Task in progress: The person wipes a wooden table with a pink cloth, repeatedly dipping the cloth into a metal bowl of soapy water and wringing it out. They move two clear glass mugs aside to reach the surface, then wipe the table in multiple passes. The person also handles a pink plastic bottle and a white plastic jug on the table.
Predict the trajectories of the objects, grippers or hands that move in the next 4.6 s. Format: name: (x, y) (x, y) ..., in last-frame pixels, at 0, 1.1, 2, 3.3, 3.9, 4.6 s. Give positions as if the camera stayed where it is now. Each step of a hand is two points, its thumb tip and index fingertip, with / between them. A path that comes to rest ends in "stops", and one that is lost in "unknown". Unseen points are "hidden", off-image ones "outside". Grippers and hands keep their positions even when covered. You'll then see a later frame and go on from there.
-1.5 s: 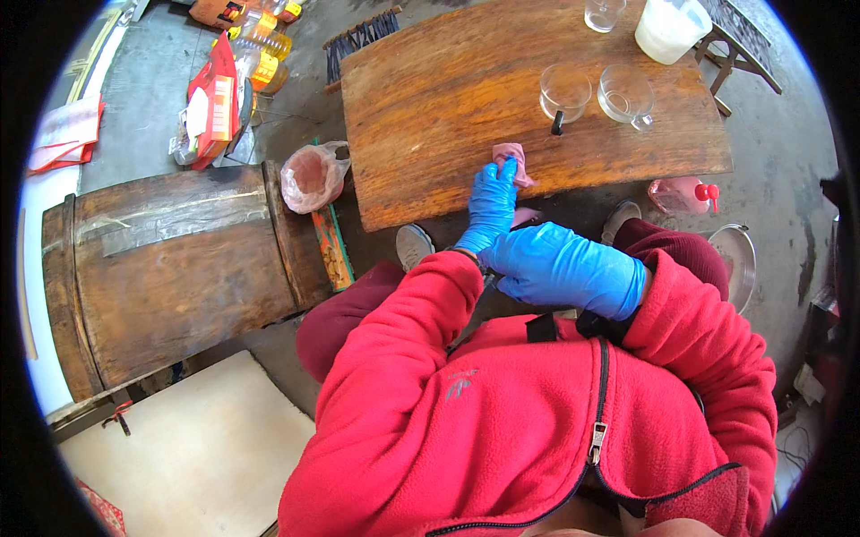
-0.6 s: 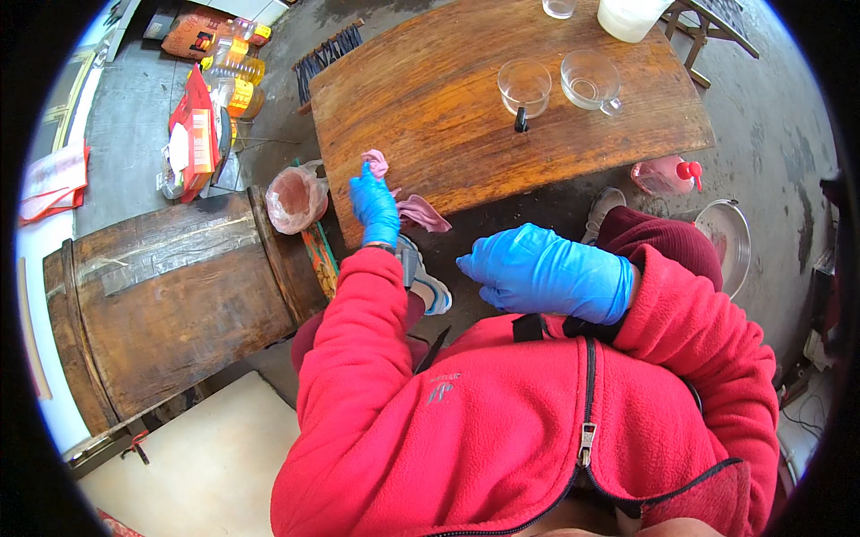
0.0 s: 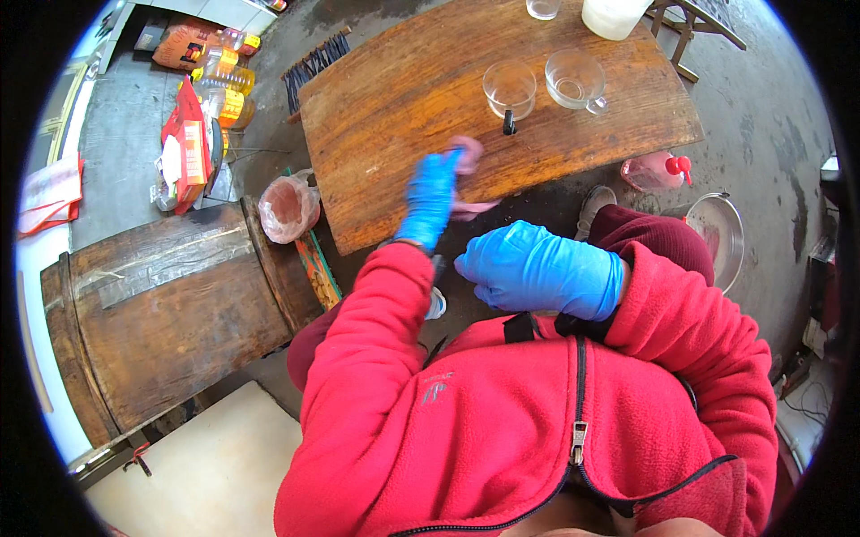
pink wiping cloth: (465, 168) (376, 166) (365, 181) (404, 188) stops
wet soapy pink cloth: hidden hidden (707, 253) (707, 253) (707, 253) (685, 252)
left hand: (465, 165)/(461, 171) (334, 169)/(329, 154) (336, 183)/(331, 170) (239, 283)/(239, 270) (240, 266)/(242, 254) (247, 263)/(249, 253)
right hand: (485, 291)/(485, 278) (476, 199)/(465, 170) (717, 296)/(714, 296) (671, 249)/(669, 247) (710, 245)/(704, 238) (679, 237)/(672, 240)

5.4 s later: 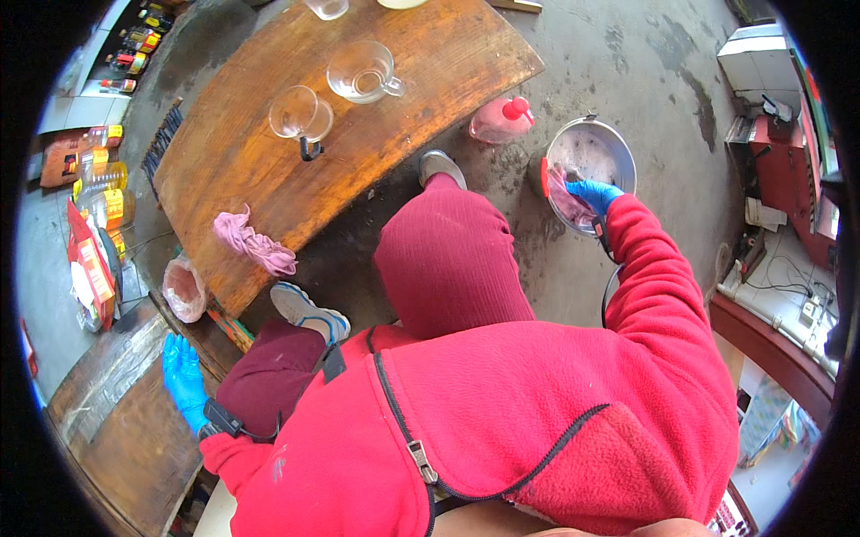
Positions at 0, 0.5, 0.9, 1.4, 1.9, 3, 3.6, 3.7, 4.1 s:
wet soapy pink cloth: (568, 196) (563, 190) (569, 195) (570, 190) (585, 180) hidden hidden hidden (600, 182)
left hand: (171, 349)/(169, 336) (174, 348)/(170, 333) (178, 347)/(174, 335) (178, 346)/(174, 333) (177, 343)/(172, 330) (178, 343)/(175, 329) (274, 220)/(255, 196) (270, 231)/(248, 203) (227, 209)/(238, 210)
right hand: (565, 185)/(560, 192) (569, 194)/(568, 198) (570, 192)/(570, 182) (580, 191)/(584, 175) (590, 170)/(597, 159) (529, 89)/(523, 105) (546, 122)/(540, 128) (550, 133)/(544, 138) (531, 160)/(512, 140)

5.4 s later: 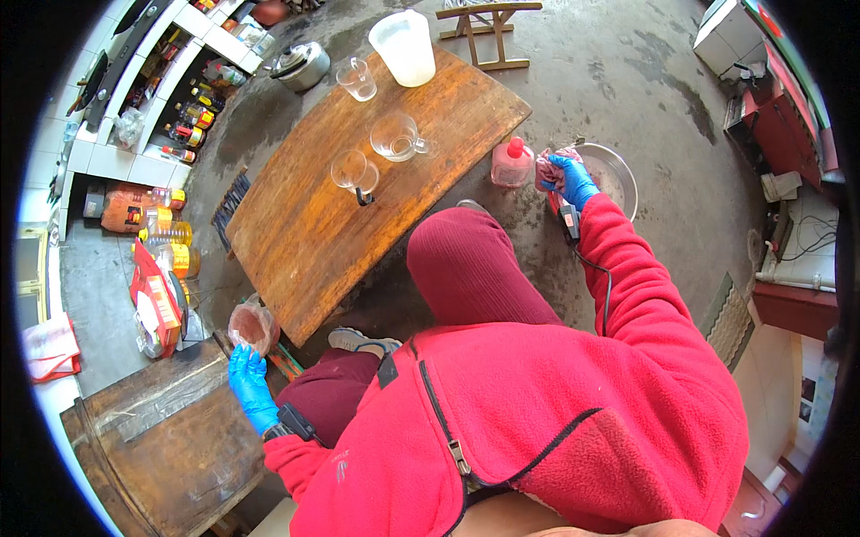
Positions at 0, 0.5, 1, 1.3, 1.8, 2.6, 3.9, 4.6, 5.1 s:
pink wiping cloth: (551, 169) (537, 165) (535, 161) (536, 164) (536, 165) (537, 172) (295, 225) (242, 269) (290, 271)
left hand: (243, 356)/(239, 345) (244, 351)/(243, 339) (247, 347)/(246, 335) (248, 347)/(247, 335) (248, 352)/(245, 341) (248, 348)/(248, 336) (262, 249)/(274, 226) (252, 283)/(241, 267) (312, 282)/(300, 253)
right hand: (550, 155)/(549, 154) (531, 143)/(528, 150) (519, 138)/(526, 151) (523, 139)/(520, 148) (521, 141)/(524, 148) (539, 149)/(532, 159) (288, 183)/(275, 202) (324, 167)/(314, 179) (316, 171)/(314, 185)

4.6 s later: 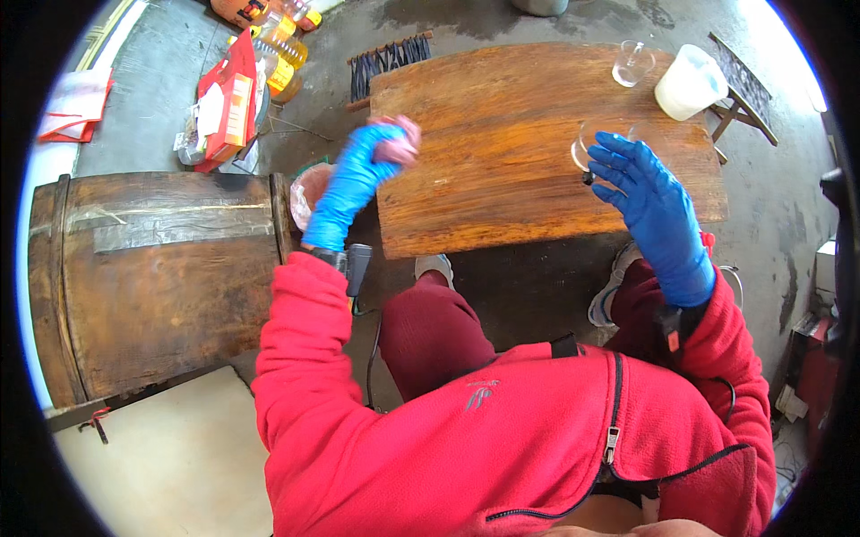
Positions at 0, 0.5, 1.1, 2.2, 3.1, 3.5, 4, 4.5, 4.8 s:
pink wiping cloth: (398, 140) (421, 169) (423, 166) (411, 175) (371, 113) (406, 105) (450, 80) (486, 65) (421, 64)
left hand: (404, 165)/(401, 137) (439, 199)/(450, 162) (440, 174)/(436, 159) (421, 195)/(425, 167) (385, 101)/(393, 107) (422, 114)/(419, 92) (460, 87)/(457, 72) (459, 53)/(495, 48) (435, 65)/(436, 68)
right hand: (650, 150)/(609, 138) (621, 135)/(584, 135) (601, 132)/(570, 142) (658, 225)/(655, 220) (674, 192)/(691, 191) stops

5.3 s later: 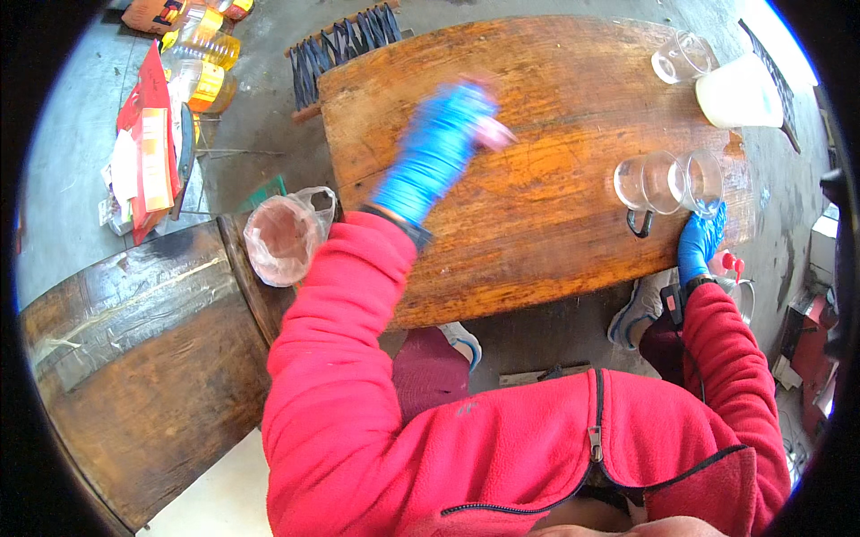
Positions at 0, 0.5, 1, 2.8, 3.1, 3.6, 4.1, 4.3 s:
pink wiping cloth: (481, 115) (542, 214) (488, 277) (620, 290) (548, 241) (531, 253) (535, 239) (492, 224)
left hand: (483, 119)/(487, 124) (538, 243)/(556, 198) (470, 303)/(490, 275) (466, 301)/(451, 263) (268, 275)/(251, 250) (237, 283)/(228, 253) (225, 300)/(217, 271) (231, 298)/(222, 267)
right hand: (702, 202)/(717, 197) (700, 199)/(715, 194) (703, 197)/(715, 190) (611, 281)/(621, 245) (560, 252)/(563, 206) (522, 251)/(510, 216) (533, 203)/(520, 185) (480, 202)/(458, 184)

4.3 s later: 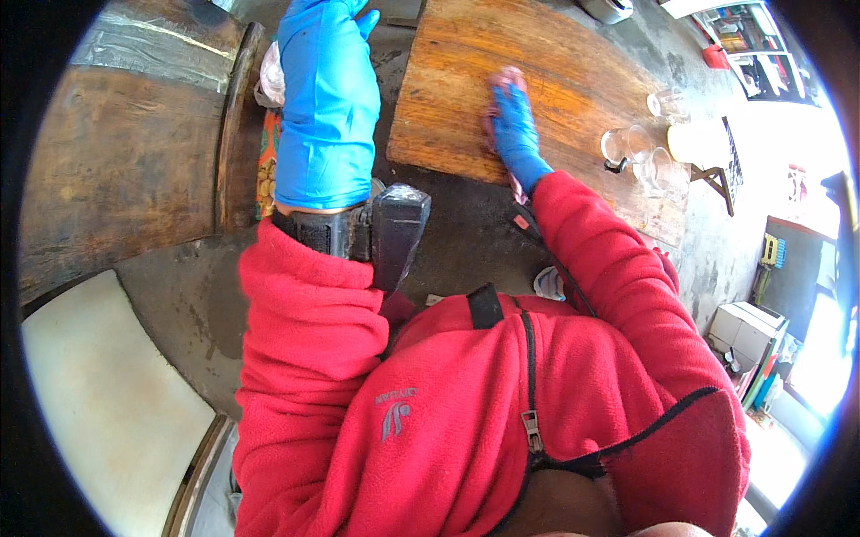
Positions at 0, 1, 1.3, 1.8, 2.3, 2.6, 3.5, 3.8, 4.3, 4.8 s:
pink wiping cloth: (504, 118) (538, 171) (576, 176) (563, 177) stops
glass mug with black handle: (623, 145) (623, 145) (623, 145) (623, 145) (618, 139) (620, 139) (632, 147) (635, 142) (646, 89) (651, 84)
left hand: outside outside outside outside outside outside outside outside (440, 5)/outside (453, 8)/outside
right hand: (495, 106)/(494, 79) (556, 162)/(547, 146) (584, 175)/(586, 160) (600, 170)/(600, 164) (607, 144)/(590, 142) (606, 139)/(585, 137) (631, 156)/(637, 161) (634, 150)/(638, 156) (642, 104)/(630, 112) (624, 115)/(625, 110)

